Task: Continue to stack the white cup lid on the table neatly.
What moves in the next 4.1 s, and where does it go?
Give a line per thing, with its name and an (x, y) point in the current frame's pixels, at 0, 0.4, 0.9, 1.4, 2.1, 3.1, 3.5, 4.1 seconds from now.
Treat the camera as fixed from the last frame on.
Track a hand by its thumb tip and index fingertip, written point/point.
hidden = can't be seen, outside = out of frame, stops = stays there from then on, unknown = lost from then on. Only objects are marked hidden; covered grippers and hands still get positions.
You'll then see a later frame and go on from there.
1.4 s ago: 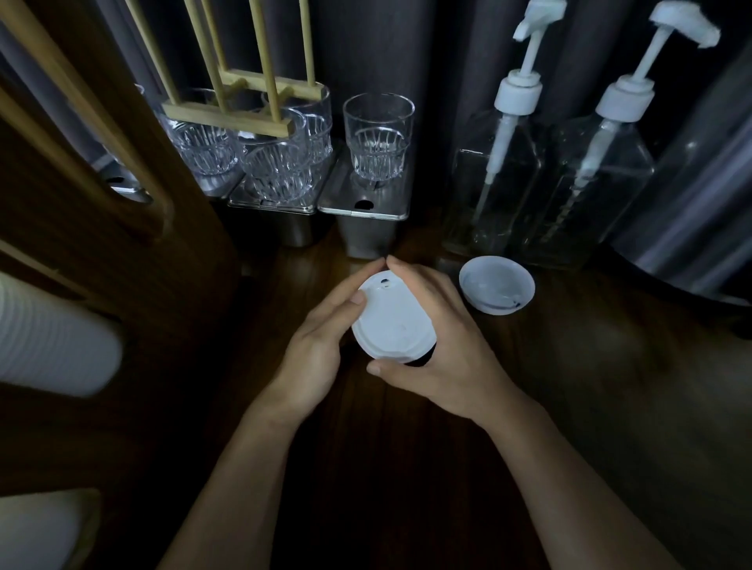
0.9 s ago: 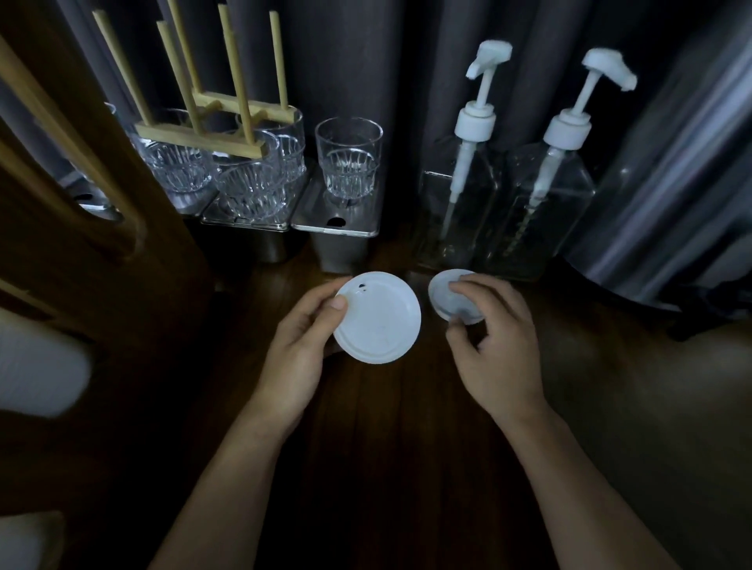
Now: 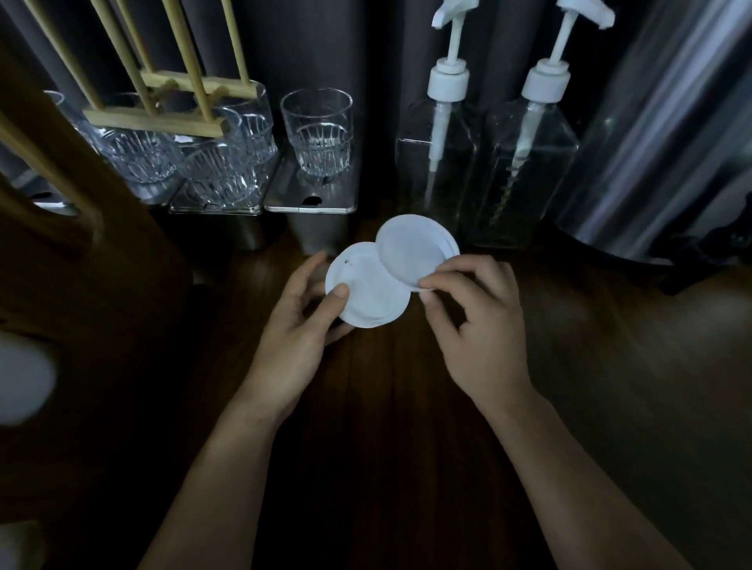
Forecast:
stack of white cup lids: (368, 284) (363, 288) (372, 288) (369, 285) (381, 305) (386, 306) (391, 311) (397, 320)
white cup lid: (417, 251) (384, 283) (382, 289) (381, 279) (384, 301) (389, 303) (392, 310) (398, 321)
left hand: (342, 286)/(327, 252) (330, 282)/(333, 245) (348, 284)/(351, 250) (375, 321)/(353, 252) (337, 284)/(359, 271) (363, 310)/(365, 276) (354, 305)/(365, 273) (358, 309)/(365, 284)
right hand: (432, 292)/(430, 282) (380, 328)/(384, 318) (408, 330)/(396, 277) (380, 326)/(384, 318) (367, 348)/(395, 263) (351, 345)/(402, 264) (397, 299)/(407, 262) (396, 305)/(406, 276)

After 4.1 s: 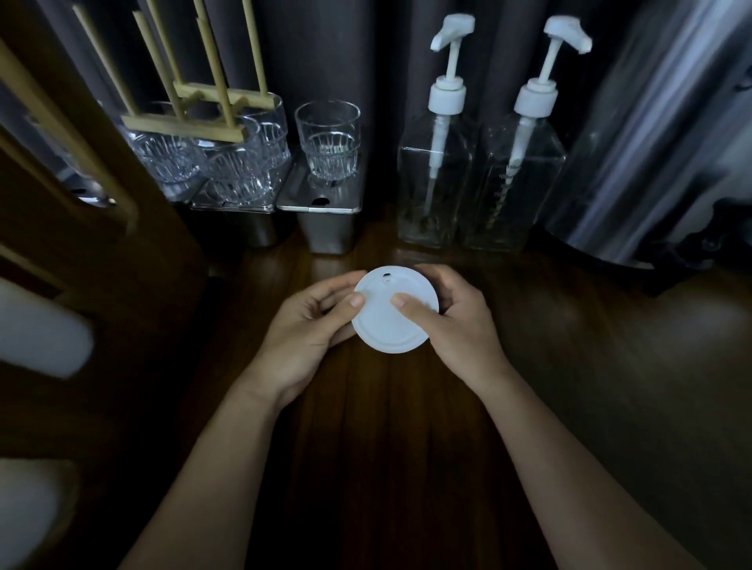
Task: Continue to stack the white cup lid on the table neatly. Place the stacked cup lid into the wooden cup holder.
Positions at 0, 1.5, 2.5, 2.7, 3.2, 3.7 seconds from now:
stack of white cup lids: (395, 310) outside outside outside outside outside
white cup lid: (395, 309) outside outside outside outside outside
right hand: (394, 296)/(404, 271) outside outside outside outside outside

